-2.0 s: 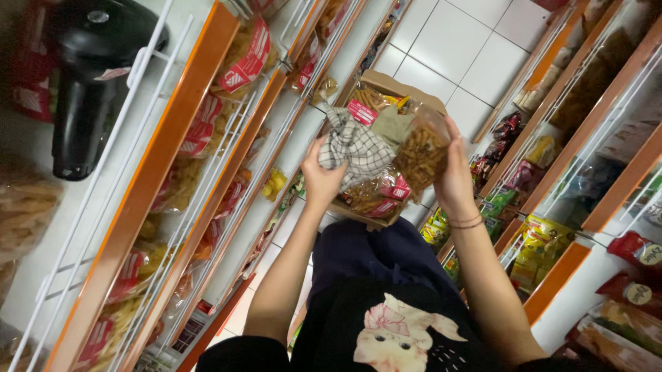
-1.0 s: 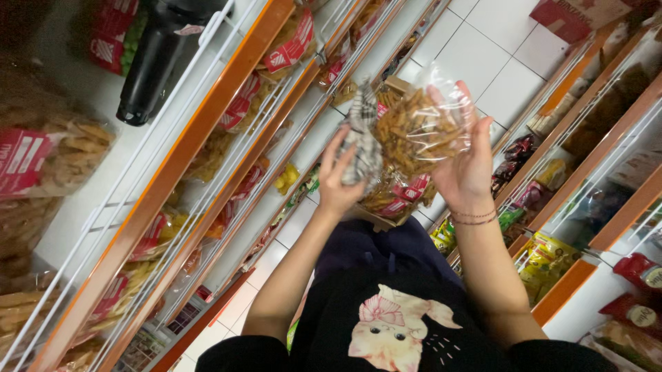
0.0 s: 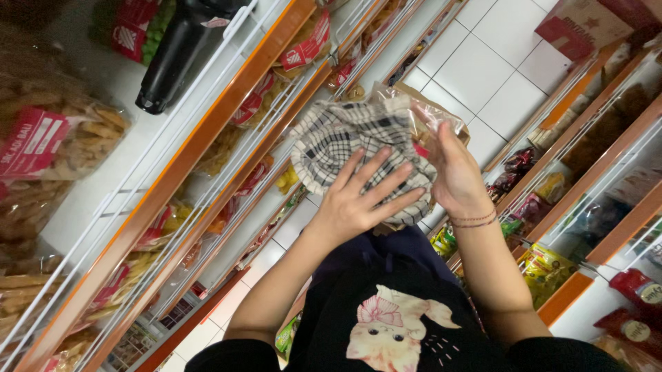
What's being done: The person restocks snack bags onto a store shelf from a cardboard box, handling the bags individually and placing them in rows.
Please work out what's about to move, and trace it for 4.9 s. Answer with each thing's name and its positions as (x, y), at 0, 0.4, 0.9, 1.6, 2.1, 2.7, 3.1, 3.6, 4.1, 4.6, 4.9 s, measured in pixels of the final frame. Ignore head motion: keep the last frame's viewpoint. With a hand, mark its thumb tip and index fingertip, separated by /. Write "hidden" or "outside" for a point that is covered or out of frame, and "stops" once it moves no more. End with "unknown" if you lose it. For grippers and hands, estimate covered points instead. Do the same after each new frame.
clear bag of stick snacks with red label: (419, 126) (430, 133) (443, 142) (434, 164) (385, 169) (85, 294) outside outside outside outside outside
black and white checkered cloth: (354, 150) (368, 130) (382, 176) (364, 188) stops
left hand: (393, 198)/(420, 189) (396, 167)/(391, 130) (383, 198)/(391, 178) (407, 186)/(409, 163) (352, 216)/(332, 169) (55, 357)/outside outside outside outside outside outside
right hand: (446, 122)/(418, 112) (427, 149)/(394, 138) (506, 131)/(471, 109) (449, 168)/(448, 136) (388, 202)/(389, 163) (164, 271)/(133, 236) outside outside outside outside outside

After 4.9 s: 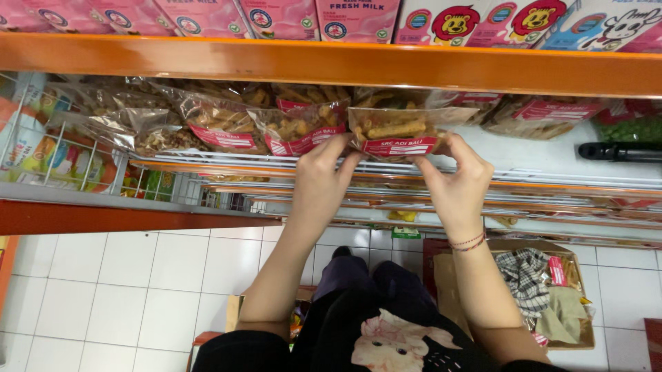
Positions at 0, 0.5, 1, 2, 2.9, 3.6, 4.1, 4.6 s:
clear bag of stick snacks with red label: (398, 133) (398, 129) (397, 131) (356, 133) stops
clear bag of stick snacks with red label: (562, 271) (562, 271) (562, 271) (562, 271) (504, 278) (543, 298) (555, 302) (573, 287)
left hand: (362, 152)/(353, 137) (363, 150)/(352, 147) (361, 152)/(351, 147) (535, 257)/(545, 244) (505, 284)/(502, 258) (540, 299)/(550, 292) (572, 280)/(573, 261) (540, 249)/(547, 255)
right hand: (418, 154)/(431, 142) (413, 153)/(428, 145) (417, 154)/(435, 140) (568, 262)/(587, 256) (564, 327)/(567, 323) (547, 305)/(563, 294) (557, 315)/(561, 310) (625, 323)/(624, 302)

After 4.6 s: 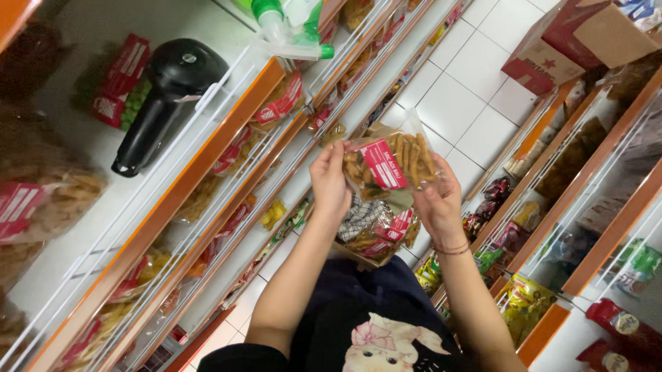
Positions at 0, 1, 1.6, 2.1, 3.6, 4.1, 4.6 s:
clear bag of stick snacks with red label: (389, 162) (315, 242) (45, 295) outside outside outside outside
left hand: (338, 145)/(349, 145) (287, 292)/(236, 234) outside outside outside outside (100, 299)/(32, 300)
right hand: (429, 184)/(430, 152) (321, 256)/(338, 199) (128, 288)/(85, 250) outside outside outside (133, 253)/(111, 244)

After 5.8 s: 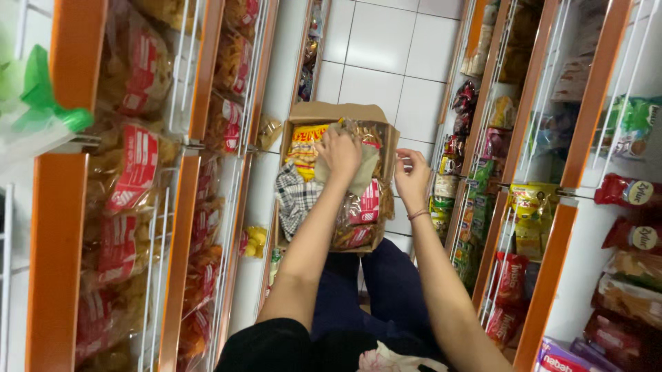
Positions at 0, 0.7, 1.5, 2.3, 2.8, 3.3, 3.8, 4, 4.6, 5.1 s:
clear bag of thin stick snacks with red label: (368, 136) (364, 138) (400, 137) (328, 133) (299, 185) (308, 195) (320, 208) (321, 204) (327, 216) (384, 155)
olive green cloth: (361, 168) (359, 172) (334, 150) (250, 303) (227, 370) outside outside outside hidden (234, 297)
left hand: (358, 136)/(345, 134) (348, 144)/(347, 143) (334, 160)/(333, 149) (348, 223)/(342, 192) (329, 255)/(336, 241) (282, 264)/(264, 212) (305, 306)/(320, 302) (287, 313)/(294, 296) (294, 233)/(259, 204) (346, 219)/(339, 207)
right hand: (399, 158)/(397, 150) (369, 158)/(391, 128) (407, 139)/(420, 119) (375, 202)/(346, 156) (369, 187)/(325, 150) (340, 190)/(313, 150) (338, 194)/(299, 161) (346, 182)/(313, 152) (327, 202)/(298, 171) (449, 126)/(402, 99)

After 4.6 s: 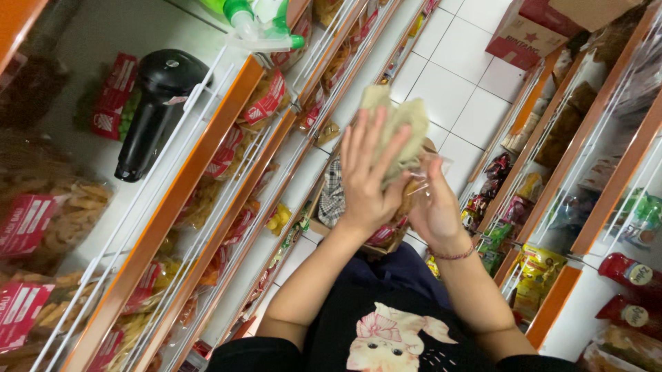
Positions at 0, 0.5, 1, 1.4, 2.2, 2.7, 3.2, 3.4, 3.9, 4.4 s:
clear bag of thin stick snacks with red label: (416, 178) (470, 150) (460, 184) (430, 179) (389, 188) (393, 148) (393, 157) (392, 166) (408, 148) (413, 167)
black and white checkered cloth: (332, 194) (332, 194) (332, 194) (347, 183) (349, 144) (364, 163) (357, 206) (345, 192) (361, 199) (365, 167)
olive green cloth: (396, 129) (404, 176) (390, 143) (404, 149) stops
left hand: (413, 167)/(410, 130) (406, 200)/(408, 186) (396, 163)/(384, 133) (366, 212)/(350, 173) (377, 167)/(350, 144) (395, 216)/(377, 177) (329, 189)/(341, 161) (383, 212)/(355, 175) (382, 238)/(379, 237) (397, 217)/(385, 164)
right hand: (439, 157)/(408, 135) (539, 137)/(506, 109) (496, 173)/(469, 163) (465, 162)/(444, 152) (404, 169)/(380, 159) (412, 155)/(383, 145) (432, 146)/(418, 113) (411, 152)/(416, 110) (433, 148)/(403, 123) (425, 164)/(391, 152)

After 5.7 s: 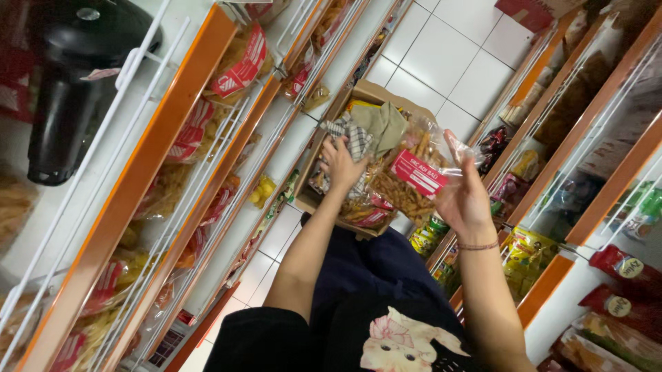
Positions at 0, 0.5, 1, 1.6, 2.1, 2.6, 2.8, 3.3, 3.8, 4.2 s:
clear bag of thin stick snacks with red label: (419, 173) (407, 164) (310, 220) outside outside outside outside outside outside outside
black and white checkered cloth: (343, 150) (339, 216) stops
left hand: (371, 157)/(344, 139) (381, 182)/(380, 154) (292, 265)/(241, 223) outside outside outside outside outside outside outside
right hand: (469, 158)/(444, 135) (423, 171)/(430, 123) (343, 240)/(339, 192) outside outside outside outside outside outside outside

